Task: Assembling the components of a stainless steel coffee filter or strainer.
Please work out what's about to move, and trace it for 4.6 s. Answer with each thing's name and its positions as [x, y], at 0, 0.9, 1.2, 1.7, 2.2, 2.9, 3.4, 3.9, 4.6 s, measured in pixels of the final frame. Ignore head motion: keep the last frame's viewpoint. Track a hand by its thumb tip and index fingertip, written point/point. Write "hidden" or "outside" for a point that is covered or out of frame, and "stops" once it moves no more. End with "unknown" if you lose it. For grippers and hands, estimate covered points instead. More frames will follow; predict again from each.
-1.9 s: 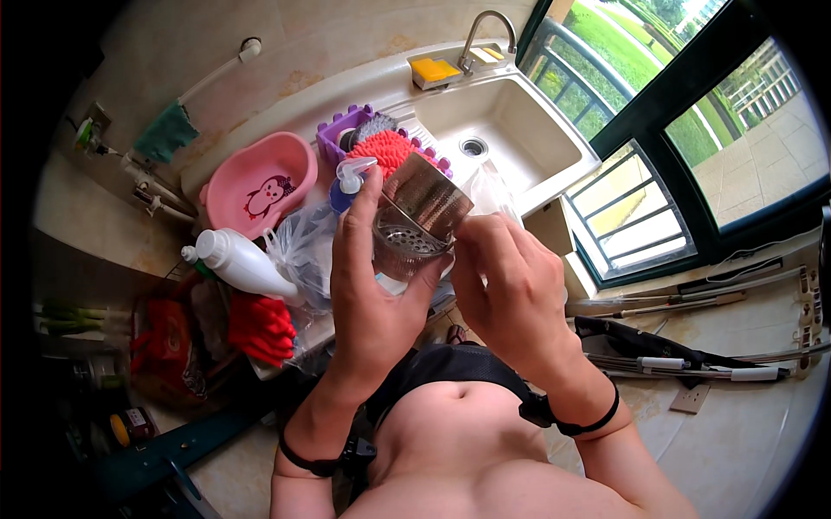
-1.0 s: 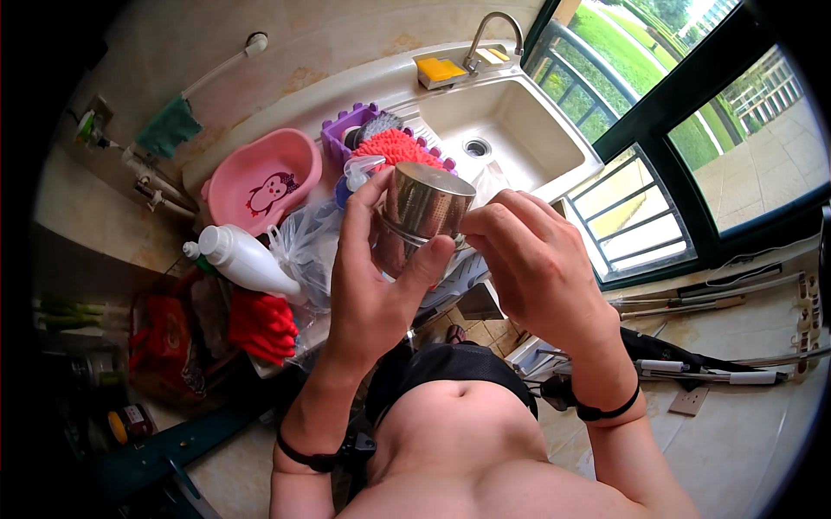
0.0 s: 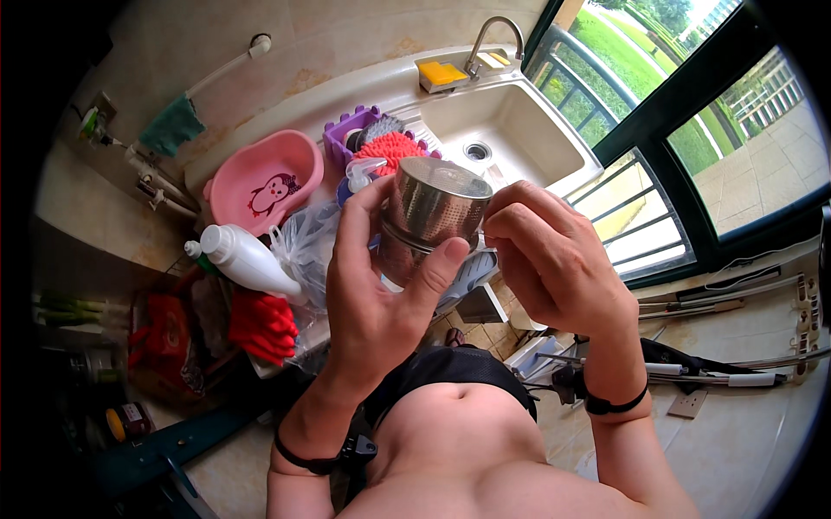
stainless steel perforated strainer: [434, 218] [526, 332] [475, 323] [452, 274] [399, 203] [419, 208] [423, 197] [418, 210] [416, 194]
left hand: [464, 241]/[407, 177] [465, 380]/[318, 440] [350, 422]/[219, 354] [407, 403]/[300, 152] [423, 258]/[365, 146] [452, 252]/[358, 184] [425, 226]/[366, 191] [461, 246]/[461, 210] [429, 238]/[441, 197]
right hand: [501, 247]/[494, 231] [516, 285]/[542, 246] [511, 281]/[535, 239] [525, 249]/[524, 230] [528, 221]/[515, 212] [487, 223]/[500, 224] [477, 239]/[484, 224] [487, 217]/[489, 208] [485, 224]/[468, 203]

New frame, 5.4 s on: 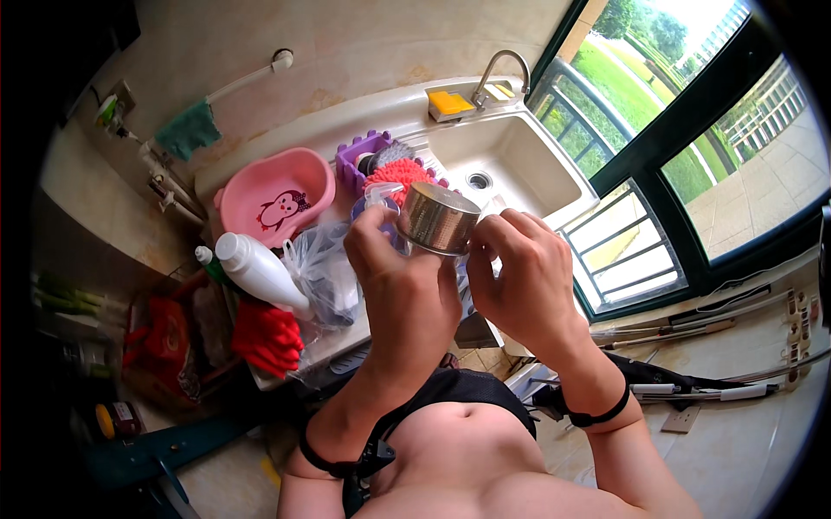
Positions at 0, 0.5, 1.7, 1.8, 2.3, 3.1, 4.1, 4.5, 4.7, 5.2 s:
stainless steel perforated strainer: [438, 223] [442, 218] [441, 230] [438, 231] [432, 229] [429, 215] [425, 223] stops
left hand: [439, 253]/[439, 231] [446, 252]/[443, 236] [450, 263]/[460, 238] [448, 263]/[458, 236] [438, 265]/[448, 237] stops
right hand: [482, 243]/[484, 243] [476, 251]/[478, 244] [479, 256]/[491, 256] [477, 255]/[488, 259] [468, 257]/[471, 262] [465, 252]/[463, 238] [467, 263]/[465, 238] [462, 259]/[458, 237] [462, 267]/[455, 237] [465, 259]/[459, 231]

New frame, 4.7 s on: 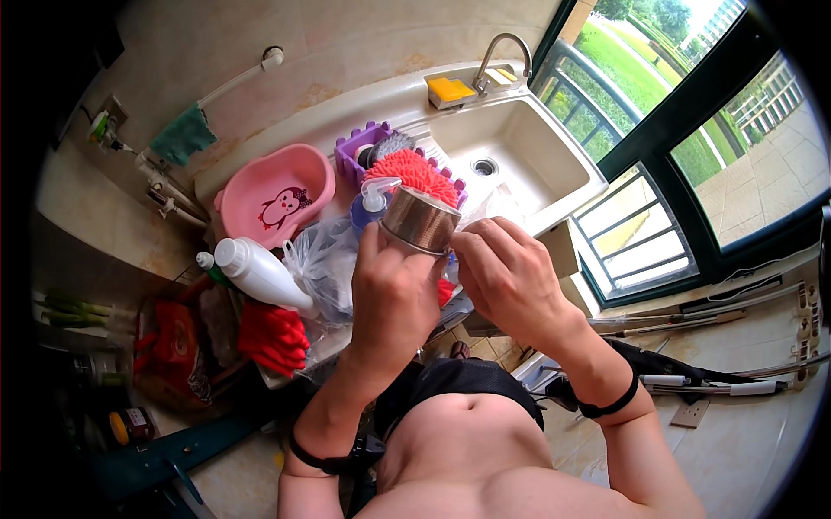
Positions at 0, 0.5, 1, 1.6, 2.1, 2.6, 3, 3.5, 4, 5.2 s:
stainless steel perforated strainer: [419, 224] [418, 221] [420, 219] [424, 214] [421, 216] [429, 231] [420, 241] [422, 252] [422, 255] [493, 270]
left hand: [437, 256]/[441, 239] [441, 251]/[442, 234] [444, 251]/[443, 241] [446, 253]/[449, 234] [472, 260]/[362, 181] [372, 232]/[397, 179] [431, 242]/[412, 193] [449, 267]/[412, 198] [448, 283]/[415, 191] [494, 303]/[451, 209]
right hand: [463, 264]/[455, 234] [466, 257]/[458, 228] [475, 243]/[470, 234] [476, 249]/[468, 237] [489, 242]/[486, 225] [489, 251]/[489, 229] [492, 252]/[484, 231] [494, 259]/[489, 246] [494, 267]/[493, 243] [531, 251]/[522, 238]

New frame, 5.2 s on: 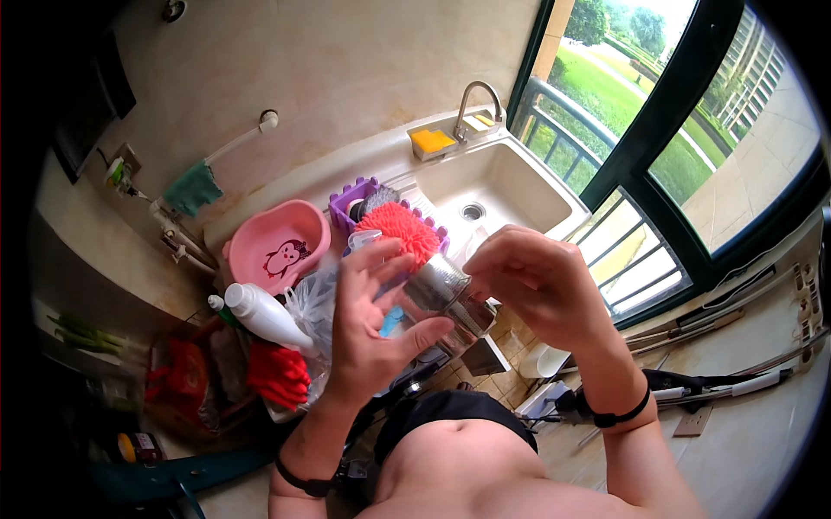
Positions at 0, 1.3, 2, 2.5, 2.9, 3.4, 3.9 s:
stainless steel perforated strainer: [444, 301] [441, 268] [461, 278] [452, 284] [437, 283] [420, 283] [417, 285]
left hand: [452, 330]/[411, 254] [452, 305]/[446, 290] [455, 328]/[467, 310] [450, 337]/[453, 321] [453, 323]/[444, 318] [429, 322]/[424, 325] [426, 325]/[425, 320]
right hand: [477, 283]/[466, 272] [467, 299]/[463, 286] [489, 315]/[477, 300] [492, 315]/[458, 298] [473, 317]/[452, 309] [449, 335]/[451, 326] [433, 334]/[442, 325]

